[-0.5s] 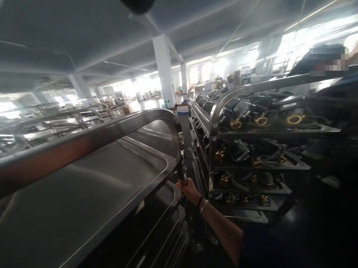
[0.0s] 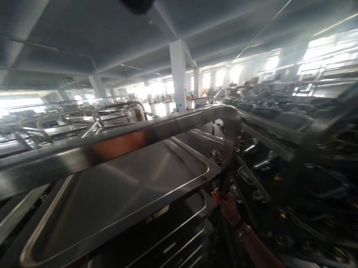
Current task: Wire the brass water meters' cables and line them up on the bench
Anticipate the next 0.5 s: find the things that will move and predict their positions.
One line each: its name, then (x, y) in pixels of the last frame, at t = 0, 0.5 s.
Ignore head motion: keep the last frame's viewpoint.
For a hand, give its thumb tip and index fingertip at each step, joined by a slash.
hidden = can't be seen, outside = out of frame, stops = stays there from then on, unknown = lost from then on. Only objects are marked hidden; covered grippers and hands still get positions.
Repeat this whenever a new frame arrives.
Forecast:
stainless steel trolley with empty trays: (131, 201) (144, 205)
right hand: (210, 193)/(216, 201) (199, 209)/(205, 218)

